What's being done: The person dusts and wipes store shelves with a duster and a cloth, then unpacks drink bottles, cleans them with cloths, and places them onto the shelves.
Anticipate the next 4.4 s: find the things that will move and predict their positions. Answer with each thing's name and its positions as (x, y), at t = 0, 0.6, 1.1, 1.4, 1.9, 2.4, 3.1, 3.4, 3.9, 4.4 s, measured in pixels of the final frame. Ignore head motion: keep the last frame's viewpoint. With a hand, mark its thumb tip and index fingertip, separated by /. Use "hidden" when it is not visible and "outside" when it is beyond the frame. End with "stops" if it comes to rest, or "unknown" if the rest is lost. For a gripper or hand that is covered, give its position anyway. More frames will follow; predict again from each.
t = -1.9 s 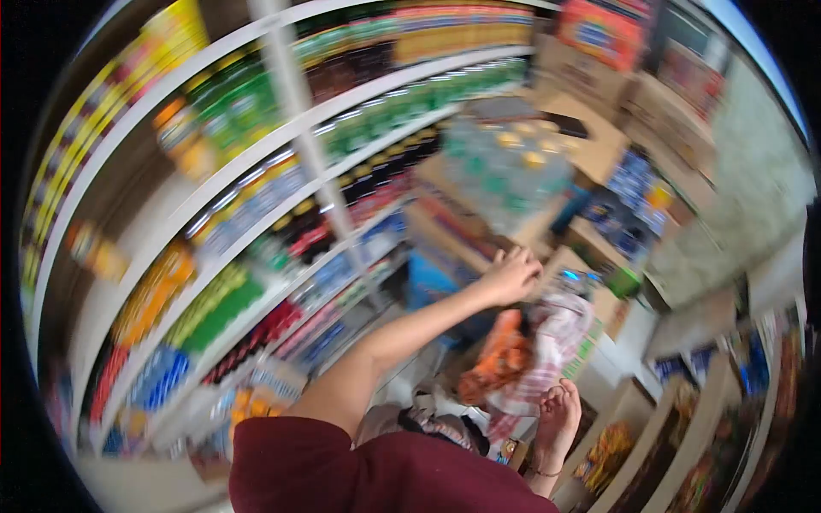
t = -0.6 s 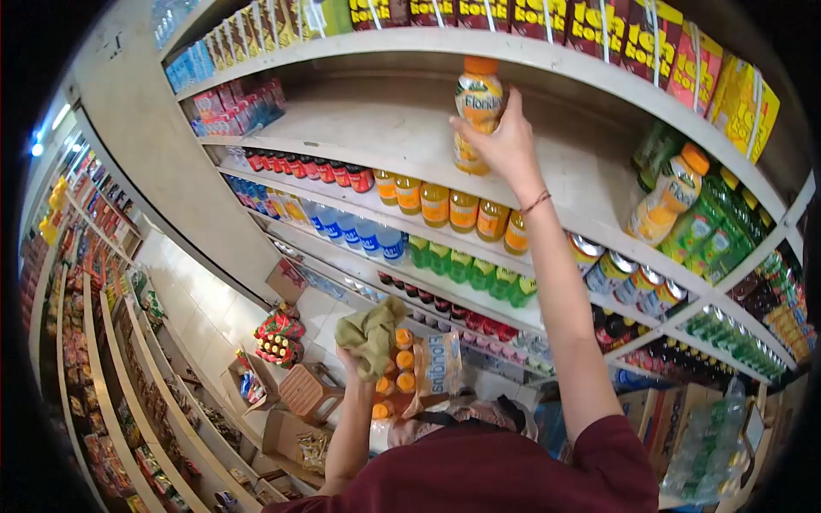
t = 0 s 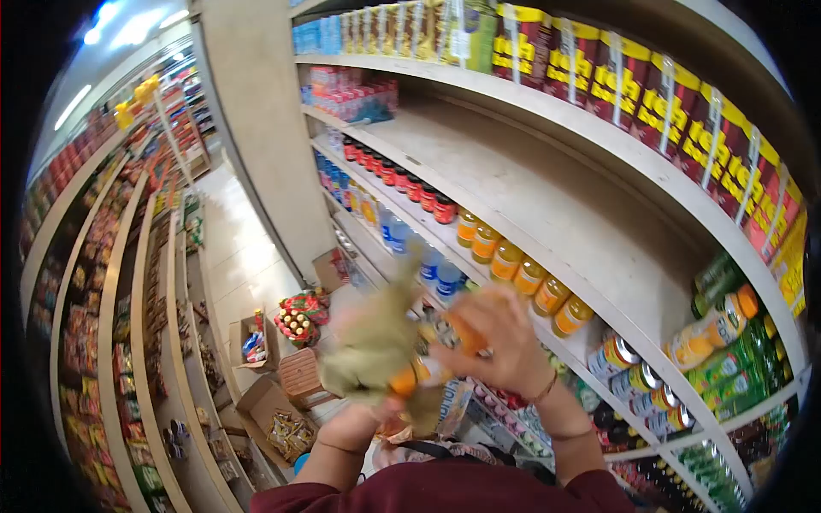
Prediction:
orange Floridina juice bottle: (436, 359) (397, 373) (425, 360) (442, 386) (521, 329) (487, 356) (537, 376) (532, 370) (489, 378) (482, 434)
olive green cloth: (376, 346) (400, 352) (320, 379) (444, 340) (443, 401) (475, 334) (454, 396) (429, 364) (468, 360) (452, 400)
left hand: (384, 389)/(386, 294) (418, 390)/(422, 367) (328, 395)/(281, 368) (453, 366)/(458, 324) (436, 417)/(440, 391) (480, 354)/(495, 315) (461, 379)/(464, 365) (435, 374)/(433, 341) (486, 394)/(491, 355) (464, 430)/(461, 353)
right hand: (454, 348)/(427, 338) (407, 380)/(421, 316) (416, 388)/(421, 324) (443, 366)/(455, 319) (549, 337)/(514, 313) (478, 365)/(477, 342) (470, 383)/(525, 352) (495, 402)/(510, 354) (476, 403)/(482, 377) (491, 430)/(461, 420)

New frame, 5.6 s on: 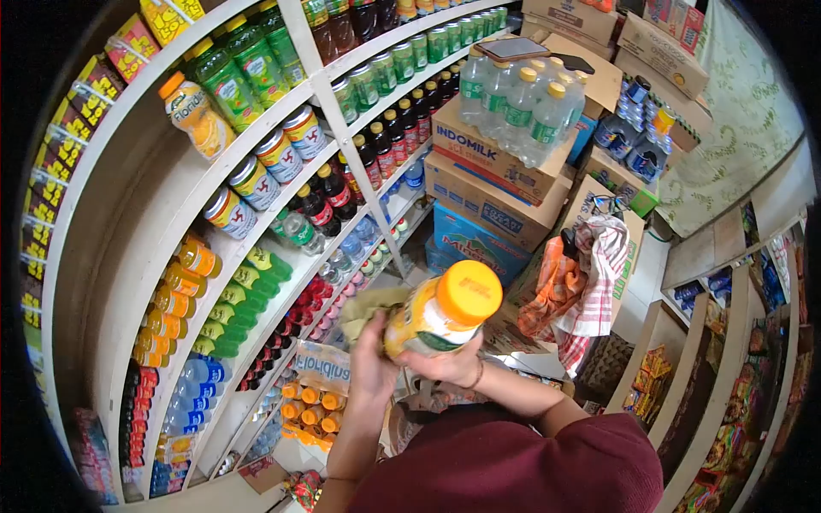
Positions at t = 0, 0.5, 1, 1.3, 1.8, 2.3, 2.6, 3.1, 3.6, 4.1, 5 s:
orange Floridina juice bottle: (439, 314) (502, 289) (509, 283) (536, 304) (525, 295) (565, 329) (565, 296) (560, 295) (623, 311) (604, 304) (611, 302)
olive green cloth: (369, 312) (406, 319) (537, 349) (461, 347) (541, 320) (495, 314) (458, 358) (320, 406) (321, 416) stops
orange checked cloth: (552, 289) (552, 289) (552, 289) (552, 289) (552, 289) (552, 289) (552, 289) (552, 289) (552, 289) (587, 272) (537, 227)
left hand: (375, 311)/(392, 300) (428, 332)/(400, 296) (541, 367)/(546, 342) (435, 368)/(436, 310) (541, 346)/(543, 316) (473, 329)/(485, 313) (445, 348)/(430, 349) (333, 397)/(301, 404) (490, 267)/(478, 241) (556, 282)/(559, 272) (485, 222)/(475, 198)
right hand: (399, 360)/(420, 300) (508, 320)/(504, 262) (543, 287)/(492, 290) (562, 260)/(506, 302) (554, 319)/(501, 302) (521, 361)/(552, 301) (526, 309)/(545, 271) (541, 319)/(545, 282) (613, 315)/(618, 300) (593, 307)/(595, 301) (602, 300)/(606, 296)

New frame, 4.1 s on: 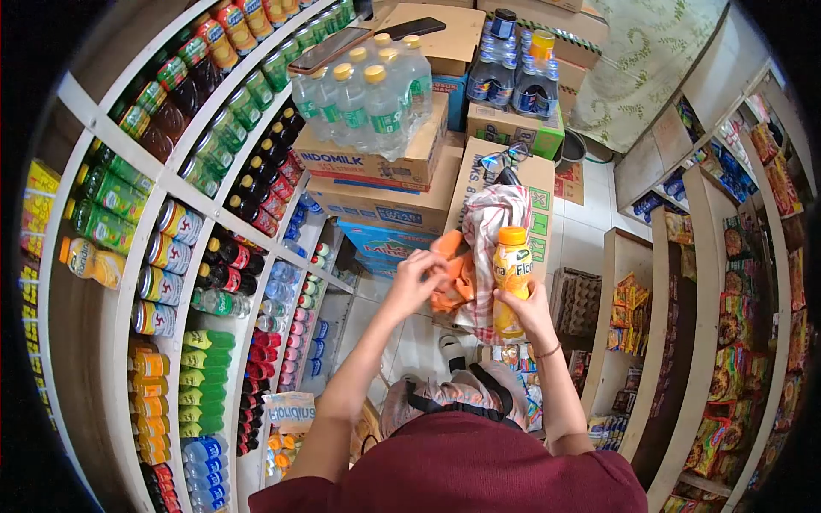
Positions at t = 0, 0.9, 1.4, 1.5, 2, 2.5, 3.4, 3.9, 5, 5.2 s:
orange Floridina juice bottle: (512, 282) (523, 275) (462, 321) (447, 332) (359, 389) (315, 336) (373, 324) (332, 409) (268, 408) (285, 377)
orange checked cloth: (450, 272) (344, 263) (292, 392) (243, 423) (245, 450) (311, 412) (300, 429) (236, 489) (215, 484) (226, 477)
left hand: (444, 279)/(444, 267) (319, 263)/(304, 242) (410, 397)/(372, 343) (378, 392)/(309, 341) (298, 391)/(275, 368) (360, 391)/(338, 358) (356, 396)/(356, 375) (291, 458)/(290, 402) (274, 452)/(252, 429) (313, 466)/(265, 450)
right hand: (497, 291)/(502, 281) (510, 278)/(517, 268) (421, 348)/(429, 292) (393, 366)/(393, 305) (352, 385)/(334, 374) (333, 329)/(312, 327) (347, 382)/(328, 350) (351, 427)/(325, 412) (300, 444)/(284, 413) (298, 461)/(279, 421)

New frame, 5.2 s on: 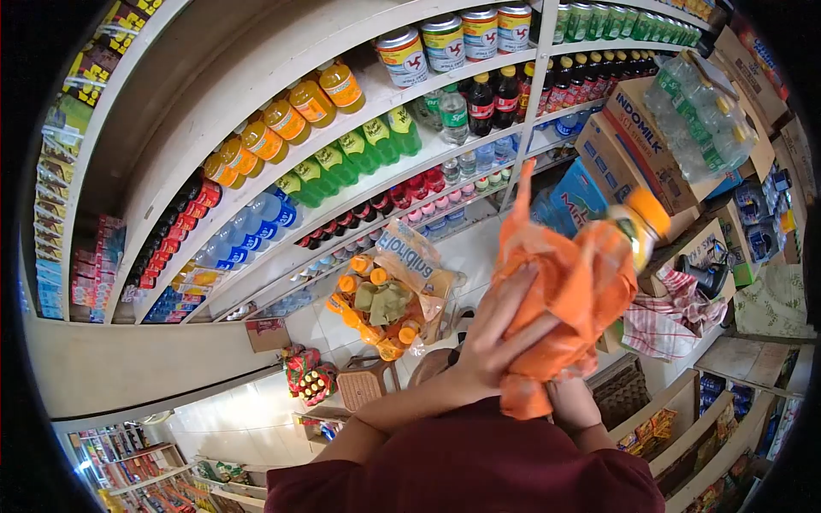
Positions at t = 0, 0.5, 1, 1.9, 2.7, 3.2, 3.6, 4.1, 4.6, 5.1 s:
orange Floridina juice bottle: (618, 250) (567, 274) (663, 275) (727, 349) (723, 369) (742, 359) (742, 354) (746, 358) (741, 345) (708, 268)
orange checked cloth: (559, 301) (413, 286) (358, 286) hidden hidden hidden hidden hidden hidden (361, 287)
black barcode scanner: (706, 273) (706, 273) (706, 273) (719, 282) (740, 220) (688, 368) (681, 361) (720, 297) (714, 283) (705, 279)
left hand: (545, 348)/(550, 295) (397, 281)/(365, 266) (388, 291)/(360, 264) (700, 296)/(717, 278) (736, 258)/(737, 240) (680, 396)/(689, 366) (665, 396)/(684, 354) (712, 324)/(720, 290) (701, 289)/(712, 272) (703, 297)/(702, 262)
right hand: (516, 327)/(521, 270) (518, 297)/(550, 251) (681, 300)/(648, 262) (736, 374)/(730, 335) (724, 378)/(724, 353) (738, 364)/(745, 340) (738, 361)/(743, 337) (747, 377)/(748, 341) (752, 368)/(740, 327) (710, 299)/(706, 256)

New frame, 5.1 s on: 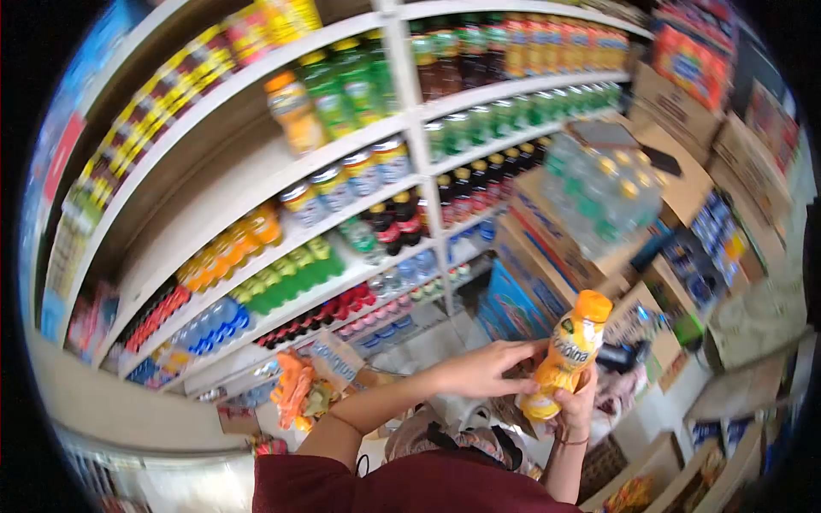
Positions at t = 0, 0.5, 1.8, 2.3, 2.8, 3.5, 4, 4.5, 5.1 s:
orange Floridina juice bottle: (566, 355) (273, 310) (279, 115) (288, 118) (276, 128) stops
olive green cloth: hidden hidden (318, 397) (318, 397) (318, 397) (318, 397) (310, 351) (302, 389) (288, 451)
orange checked cloth: (295, 389) (295, 389) (295, 389) (295, 389) (295, 389) (256, 396) (238, 427) (198, 403) (198, 403)
orange Floridina juice bottle: hidden hidden hidden hidden hidden hidden (307, 392) (320, 391) (333, 391)
left hand: (538, 389)/(550, 352) (309, 326)/(282, 293) (285, 140)/(278, 127) (292, 140)/(293, 125) (239, 287)/(229, 272) (252, 423)/(255, 418) (251, 440)/(251, 444) (286, 399)/(272, 388) (271, 459)/(274, 439)
right hand: (551, 390)/(563, 344) (307, 312)/(299, 280) (308, 147)/(316, 120) (307, 146)/(314, 119) (299, 199)/(297, 181) (311, 399)/(290, 381) (307, 349)/(305, 342) (303, 381)/(299, 380) (326, 399)/(318, 384)

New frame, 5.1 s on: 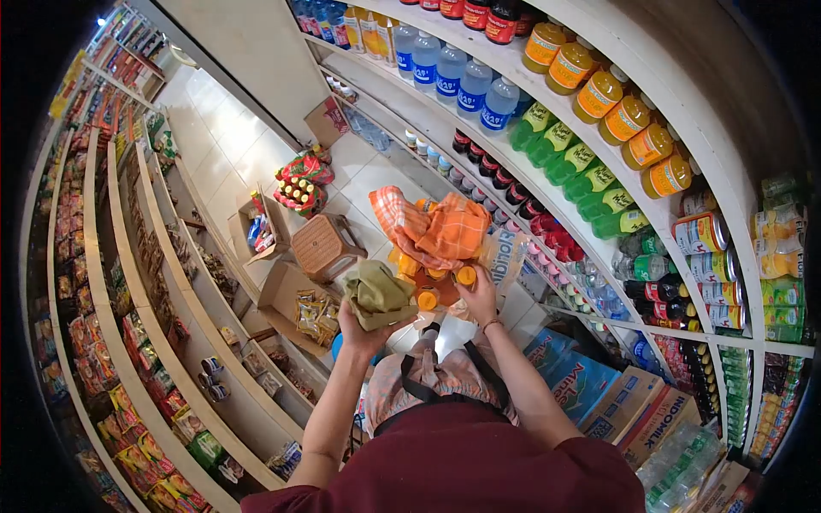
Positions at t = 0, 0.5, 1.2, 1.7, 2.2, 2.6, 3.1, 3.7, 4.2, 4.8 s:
olive green cloth: (377, 294) (467, 314) (474, 290) (481, 326) (453, 283) (462, 270) (605, 309) (549, 303) (586, 268) (617, 295)
orange Floridina juice bottle: (466, 278) (493, 303) (507, 310) (543, 265) (554, 330) (583, 293) (614, 283) (642, 307) (559, 334) (586, 319)
left hand: (356, 287)/(386, 274) (481, 326)/(467, 271) (500, 313)/(487, 267) (476, 376)/(490, 365) (457, 293)/(467, 261) (478, 280)/(460, 216) (606, 342)/(644, 311) (566, 285)/(578, 282) (623, 298)/(617, 233) (627, 343)/(652, 333)
right hand: (458, 284)/(470, 265) (486, 323)/(495, 284) (499, 348)/(526, 286) (574, 295)/(546, 260) (507, 373)/(561, 299) (535, 324)/(594, 266) (620, 335)/(609, 286) (601, 327)/(659, 283) (591, 356)/(561, 308) (603, 334)/(613, 301)

